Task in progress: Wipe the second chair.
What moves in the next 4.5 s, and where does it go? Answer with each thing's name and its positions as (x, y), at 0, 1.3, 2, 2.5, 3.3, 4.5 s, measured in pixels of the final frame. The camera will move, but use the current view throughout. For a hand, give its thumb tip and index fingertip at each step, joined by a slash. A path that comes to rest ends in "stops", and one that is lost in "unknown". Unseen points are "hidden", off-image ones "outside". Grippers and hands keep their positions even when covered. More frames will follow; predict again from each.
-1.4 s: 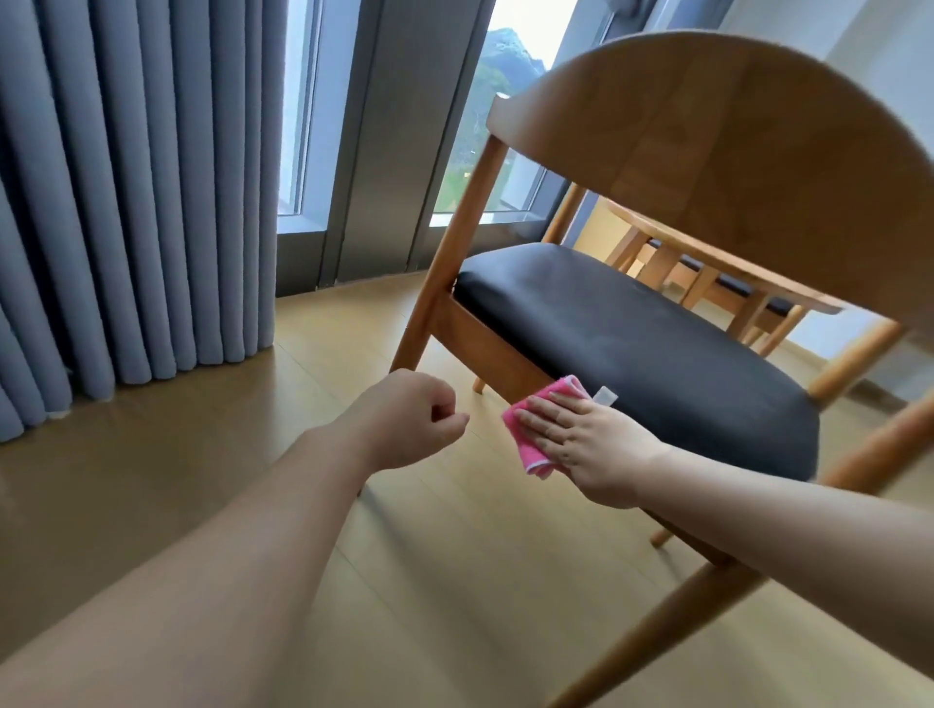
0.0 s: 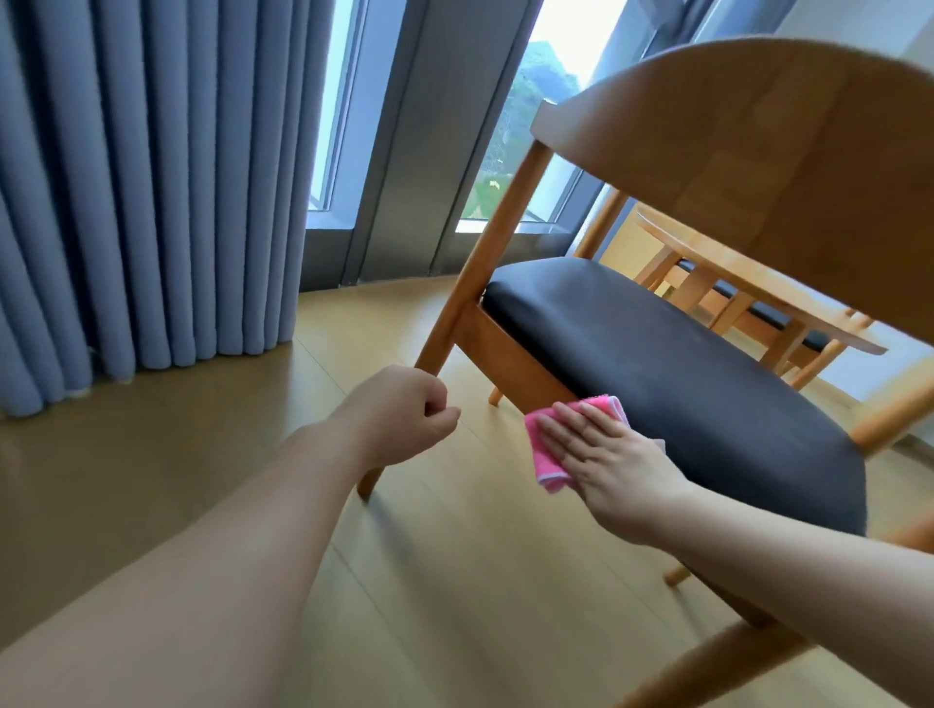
pink cleaning cloth: (575, 441) (680, 542) outside hidden outside outside
left hand: (460, 405)/(437, 431) (628, 460)/(589, 476) outside unknown
right hand: (567, 470)/(534, 422) (674, 581)/(635, 524) outside unknown

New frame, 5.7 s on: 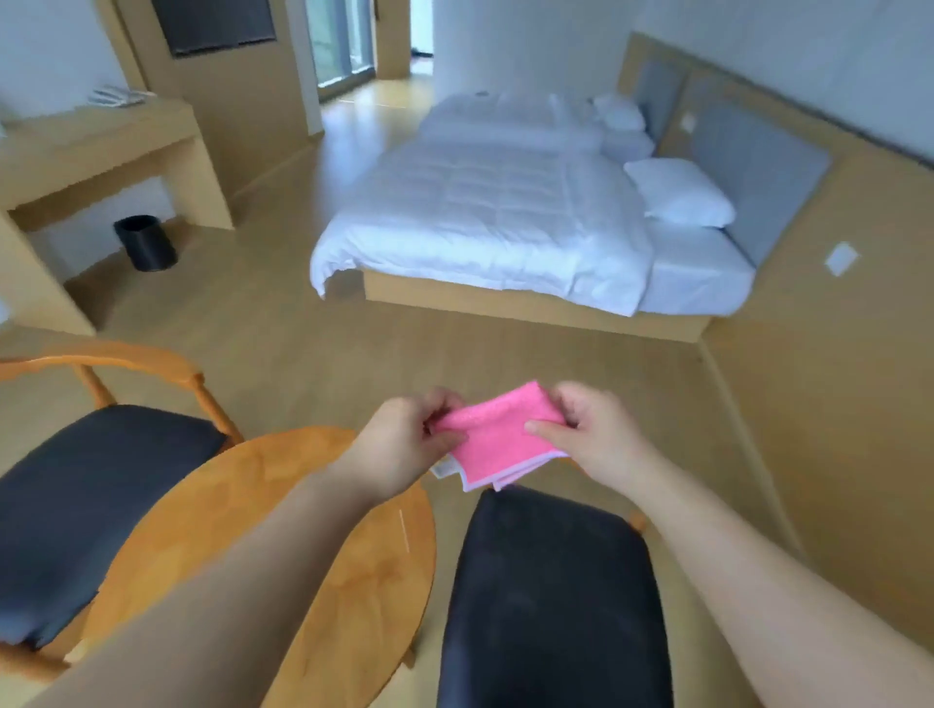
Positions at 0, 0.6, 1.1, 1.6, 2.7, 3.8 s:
pink cleaning cloth: (501, 435) outside outside outside outside outside
left hand: (454, 440)/(464, 427) outside outside outside outside outside
right hand: (527, 429)/(541, 425) outside outside outside outside outside

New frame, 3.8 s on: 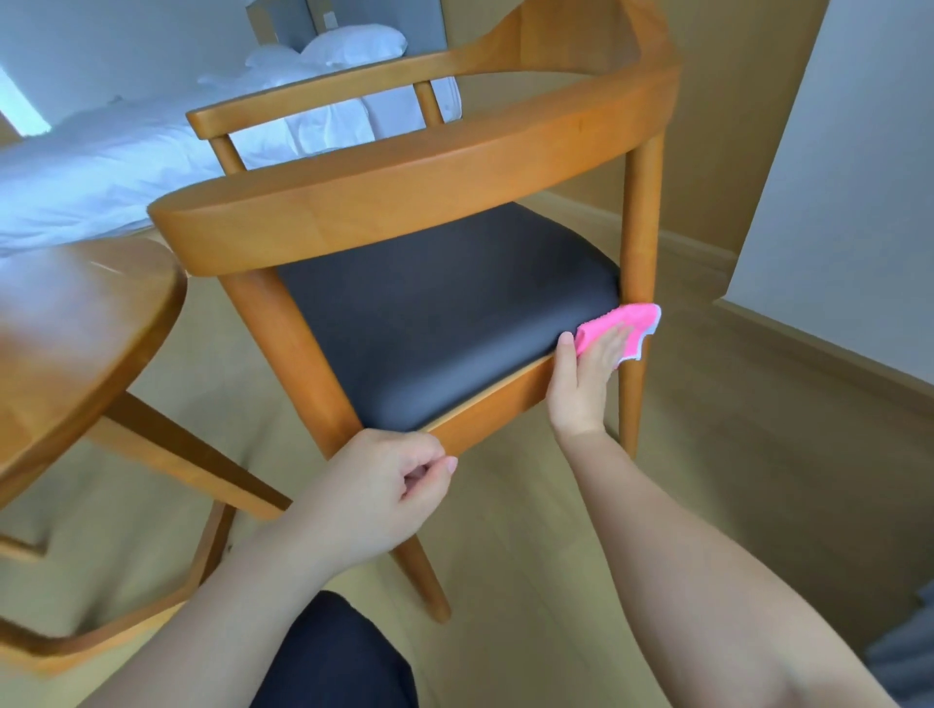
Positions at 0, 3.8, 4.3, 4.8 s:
pink cleaning cloth: (619, 330) hidden (472, 401) (374, 438)
left hand: (452, 457)/(411, 492) (364, 501)/(309, 532) (315, 494)/(255, 532) (266, 494)/(204, 541)

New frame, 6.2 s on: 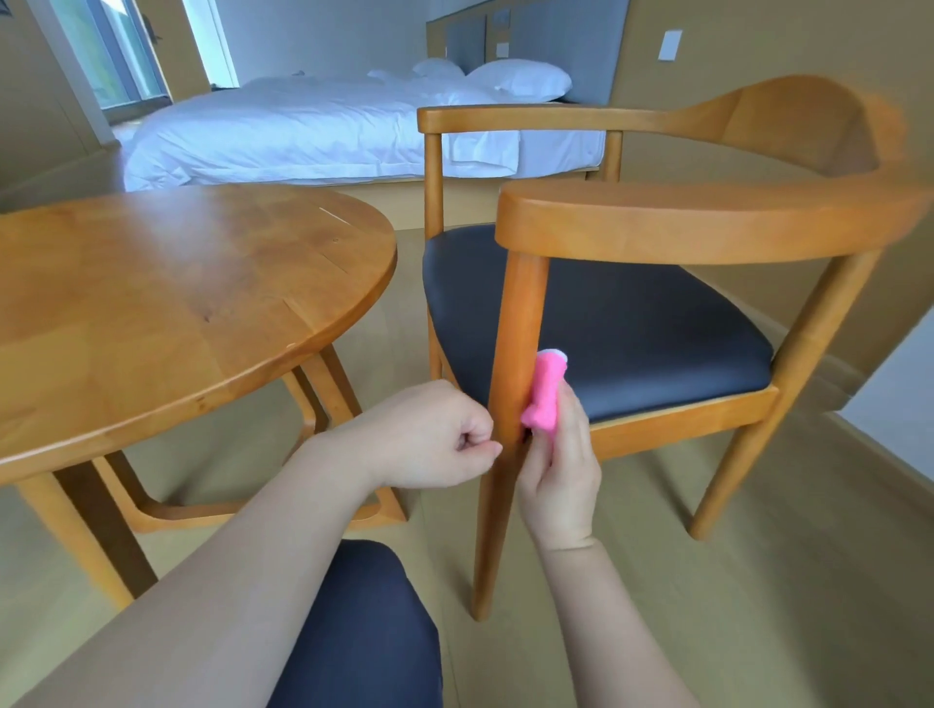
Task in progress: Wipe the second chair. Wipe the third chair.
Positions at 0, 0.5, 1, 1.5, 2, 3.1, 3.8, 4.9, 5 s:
pink cleaning cloth: (546, 390) (784, 375) outside outside hidden hidden hidden hidden outside
left hand: (501, 440)/(454, 461) (639, 461)/(591, 462) (903, 412)/(925, 408) outside unknown
right hand: (551, 419)/(558, 371) (811, 366)/(813, 340) outside outside unknown

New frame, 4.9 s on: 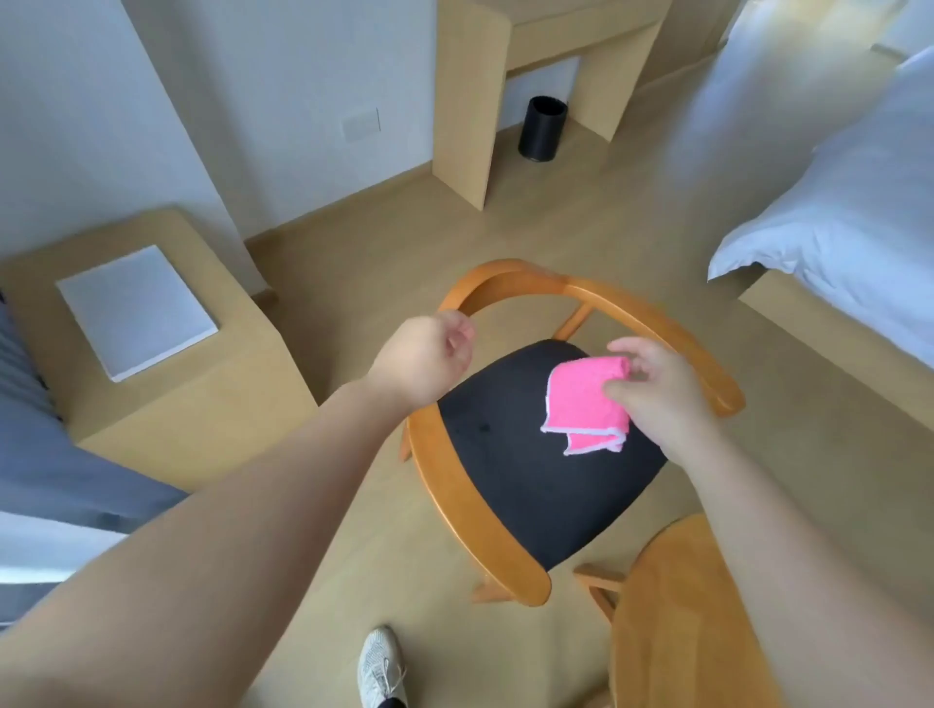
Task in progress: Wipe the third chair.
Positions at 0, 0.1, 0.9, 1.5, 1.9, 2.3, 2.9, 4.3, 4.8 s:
pink cleaning cloth: (587, 403) (578, 412) (463, 415) (460, 418) (448, 406) (491, 370) (471, 396) (525, 410) (476, 473)
left hand: (459, 335)/(473, 331) (436, 347)/(449, 342) (432, 408)/(422, 377) (433, 411)/(426, 384) (433, 413)/(425, 384) (434, 404)/(425, 384) (436, 403)/(425, 382) (440, 417)/(448, 400) (458, 427)/(447, 443)
right hand: (608, 384)/(605, 344) (599, 399)/(591, 375) (491, 423)/(488, 415) (457, 444)/(444, 416) (436, 422)/(433, 410) (483, 378)/(481, 367) (456, 411)/(455, 390) (512, 426)/(515, 403) (470, 502)/(462, 472)

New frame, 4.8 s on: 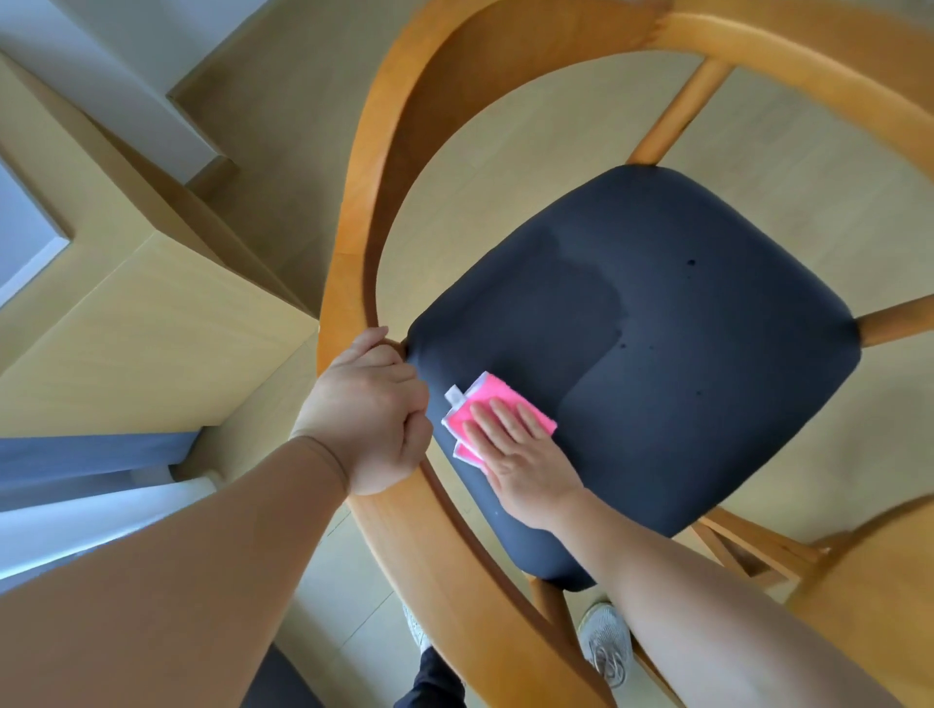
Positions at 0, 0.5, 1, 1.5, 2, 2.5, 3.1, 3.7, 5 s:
pink cleaning cloth: (496, 420) (570, 381) (621, 367) (563, 494) (570, 484) (693, 382) (594, 523) (665, 483) (819, 312)
left hand: (418, 397)/(404, 425) (420, 402)/(400, 422) (424, 401)/(406, 421) (426, 400)/(406, 425) (460, 465)/(434, 489) (466, 466)/(440, 486) (472, 464)/(443, 485) (527, 406)/(515, 420) (577, 320)/(574, 336)
right hand: (488, 469)/(473, 421) (564, 416)/(548, 376) (597, 397)/(602, 356) (558, 542)/(539, 498) (558, 514)/(543, 472) (664, 398)/(673, 360) (562, 561)/(565, 509) (643, 489)/(666, 459) (791, 304)/(821, 275)

